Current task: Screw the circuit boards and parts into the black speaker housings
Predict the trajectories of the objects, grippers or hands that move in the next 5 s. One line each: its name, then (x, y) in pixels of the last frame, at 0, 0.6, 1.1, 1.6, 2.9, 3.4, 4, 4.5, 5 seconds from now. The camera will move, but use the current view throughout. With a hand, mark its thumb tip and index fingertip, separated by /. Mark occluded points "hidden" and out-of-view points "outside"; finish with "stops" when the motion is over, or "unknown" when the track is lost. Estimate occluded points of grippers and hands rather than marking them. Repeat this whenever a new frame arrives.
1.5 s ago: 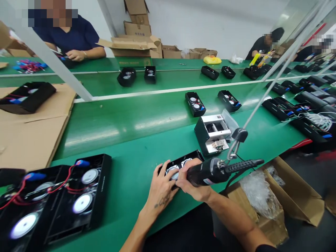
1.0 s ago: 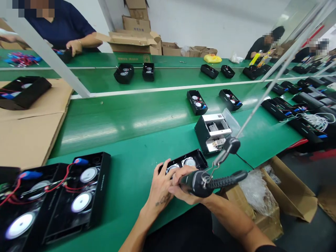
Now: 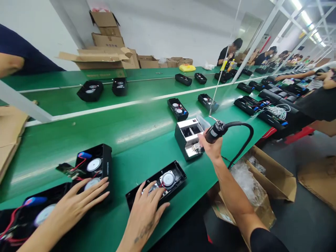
black electric screwdriver: (214, 134) (208, 150) (222, 141) (203, 142) hidden (212, 150) (202, 145) stops
black speaker housing: (156, 187) (157, 188) (158, 187) (158, 188) (150, 188) (152, 194) (154, 148) (144, 116) (144, 116)
black speaker housing: (94, 174) (94, 174) (94, 174) (94, 174) (94, 174) (94, 174) (94, 174) (94, 174) (105, 179)
left hand: (165, 198)/(165, 192) (167, 194)/(169, 189) (166, 196)/(168, 188) (167, 195)/(168, 188) (167, 196)/(169, 191) (125, 215)/(144, 201) (145, 167)/(150, 161) (148, 150)/(150, 142) (109, 203)/(116, 191)
right hand: (197, 135)/(203, 137) (193, 159)/(200, 147) (206, 140)/(211, 140) (191, 147)/(196, 143) unknown

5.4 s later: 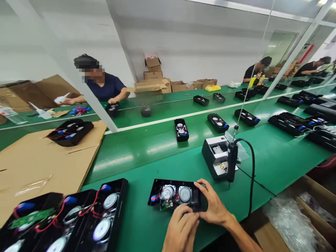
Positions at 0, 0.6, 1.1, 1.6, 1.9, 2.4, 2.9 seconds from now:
black speaker housing: (175, 195) (186, 200) (188, 202) (188, 203) (188, 197) (185, 190) (187, 190)
left hand: (192, 221)/(199, 216) (172, 222)/(176, 219) (174, 220)/(178, 215) (175, 224)/(184, 213) (180, 216)/(185, 210) (183, 206)/(173, 201) (182, 205)/(175, 202)
right hand: (200, 209)/(195, 183) (186, 206)/(183, 203) (188, 216)/(186, 219) (194, 223)/(185, 220) (194, 215)/(184, 212) (185, 199)/(178, 195) (183, 202)/(177, 195)

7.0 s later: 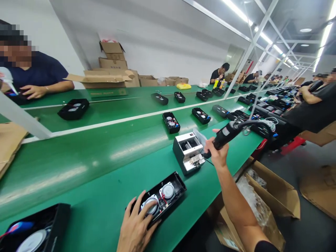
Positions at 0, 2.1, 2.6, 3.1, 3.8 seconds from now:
black electric screwdriver: (223, 137) hidden hidden hidden (197, 177)
left hand: (157, 213)/(154, 219) (158, 217)/(164, 205) (154, 221)/(153, 225) (164, 220)/(163, 212) (164, 213)/(167, 209)

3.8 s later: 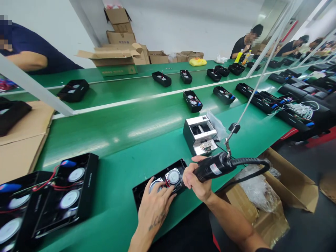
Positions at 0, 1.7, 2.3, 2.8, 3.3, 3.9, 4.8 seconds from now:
black electric screwdriver: (211, 168) hidden (209, 145) stops
black speaker housing: (162, 184) (156, 185) (156, 154) (144, 112) (153, 117) stops
black speaker housing: (72, 189) (72, 189) (72, 189) (72, 189) (67, 198) (159, 189) (161, 192)
left hand: (172, 191)/(174, 187) (171, 193)/(175, 187) (146, 147)/(146, 148) (145, 130)/(143, 126) (74, 221)/(82, 205) (162, 227)/(171, 216) (151, 202)/(147, 203)

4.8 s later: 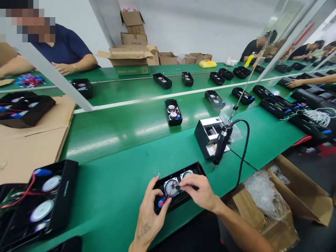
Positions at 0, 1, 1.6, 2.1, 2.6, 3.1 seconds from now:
black speaker housing: (180, 186) (180, 184) (177, 178) (178, 177) (178, 176) (183, 179)
left hand: (166, 196)/(162, 196) (170, 204)/(178, 196) (174, 190)/(167, 189) (174, 191)/(166, 188) (174, 190)/(167, 189) (175, 196)/(174, 194)
right hand: (182, 185)/(180, 186) (186, 204)/(180, 203) (178, 186)/(172, 182) (174, 189)/(166, 182) (175, 188)/(168, 180) (178, 190)/(172, 185)

